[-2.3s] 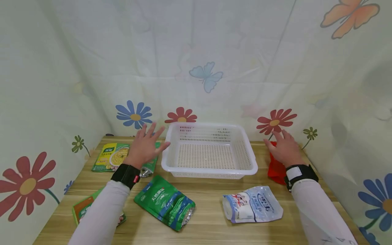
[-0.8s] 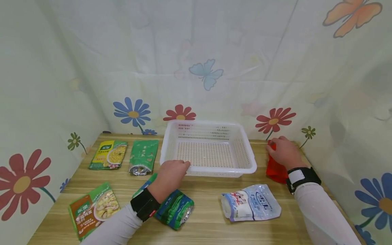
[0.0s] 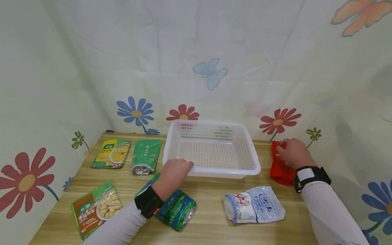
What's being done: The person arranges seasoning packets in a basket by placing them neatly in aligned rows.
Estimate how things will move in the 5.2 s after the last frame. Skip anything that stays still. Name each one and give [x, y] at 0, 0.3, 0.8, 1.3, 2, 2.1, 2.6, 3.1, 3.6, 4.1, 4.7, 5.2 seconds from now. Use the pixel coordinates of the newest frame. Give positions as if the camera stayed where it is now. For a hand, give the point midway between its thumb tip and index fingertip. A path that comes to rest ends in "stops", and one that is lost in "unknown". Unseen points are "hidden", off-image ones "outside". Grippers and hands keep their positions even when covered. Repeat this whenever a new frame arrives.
red dried chili pouch: [282, 163] [282, 163] [283, 163] [283, 163] [283, 163] [283, 163] [283, 162] [284, 162] [283, 161] [284, 159] [284, 154] [277, 150]
right hand: [280, 147] [285, 150] [291, 152] [291, 152] [279, 159] [278, 159] [280, 158] [280, 161] [283, 160] [286, 159] [286, 152] [278, 142]

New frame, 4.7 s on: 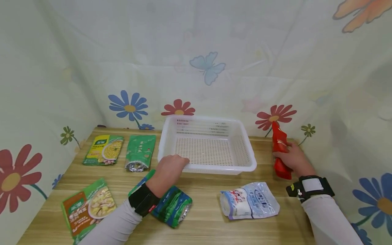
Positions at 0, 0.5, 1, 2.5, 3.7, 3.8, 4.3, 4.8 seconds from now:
red dried chili pouch: [281, 150] [275, 147] [251, 148] [213, 173] [212, 175] [212, 175] [209, 170] [212, 173]
left hand: [189, 164] [189, 163] [188, 164] [198, 159] [209, 162] [209, 161] [208, 161] [212, 166]
right hand: [282, 148] [275, 139] [253, 147] [216, 176] [213, 180] [213, 180] [221, 167] [217, 156]

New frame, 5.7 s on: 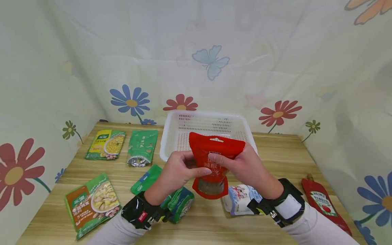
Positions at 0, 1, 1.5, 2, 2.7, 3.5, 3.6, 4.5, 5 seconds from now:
red dried chili pouch: [213, 165] [235, 128] [237, 122] [236, 125] [235, 130] stops
left hand: [213, 159] [191, 161] stops
right hand: [215, 145] [244, 110] [246, 106] [243, 111] [239, 117] [240, 128] stops

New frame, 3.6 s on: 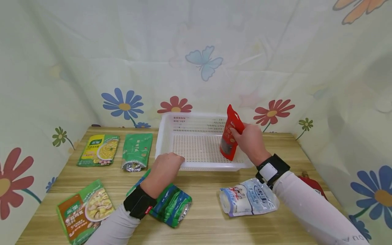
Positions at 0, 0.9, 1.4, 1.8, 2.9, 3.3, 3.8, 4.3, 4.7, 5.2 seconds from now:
right hand: [235, 129] [236, 129] [237, 130] [240, 133] [233, 183] [235, 195] [237, 197] [237, 198] [238, 198] [241, 197]

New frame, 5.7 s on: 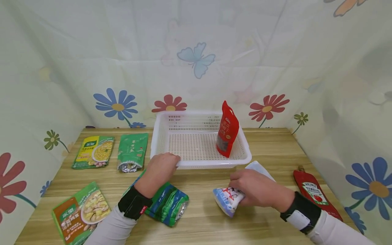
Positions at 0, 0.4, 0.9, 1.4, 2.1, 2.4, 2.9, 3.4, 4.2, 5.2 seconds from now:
white and blue salt pouch: [244, 189] [246, 182] [245, 172] [243, 162] [239, 163] [238, 164] [234, 162] [222, 155] [219, 151] [225, 162]
left hand: [180, 164] [183, 165] [191, 161] [216, 171] [229, 178] [228, 178] [226, 177] [218, 170] [214, 169] [219, 177]
right hand: [235, 196] [236, 192] [234, 184] [232, 175] [229, 178] [227, 178] [223, 173] [225, 169] [238, 154] [227, 144]

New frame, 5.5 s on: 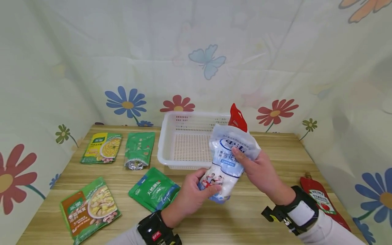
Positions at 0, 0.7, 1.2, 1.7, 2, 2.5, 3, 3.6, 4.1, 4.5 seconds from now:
white and blue salt pouch: [229, 162] [225, 160] [221, 139] [214, 129] [212, 131] [214, 133] [216, 136] stops
left hand: [223, 177] [220, 174] [204, 160] [191, 162] stops
right hand: [232, 144] [227, 143] [225, 126] [217, 122] [215, 124] [216, 125] [218, 127] [220, 134] stops

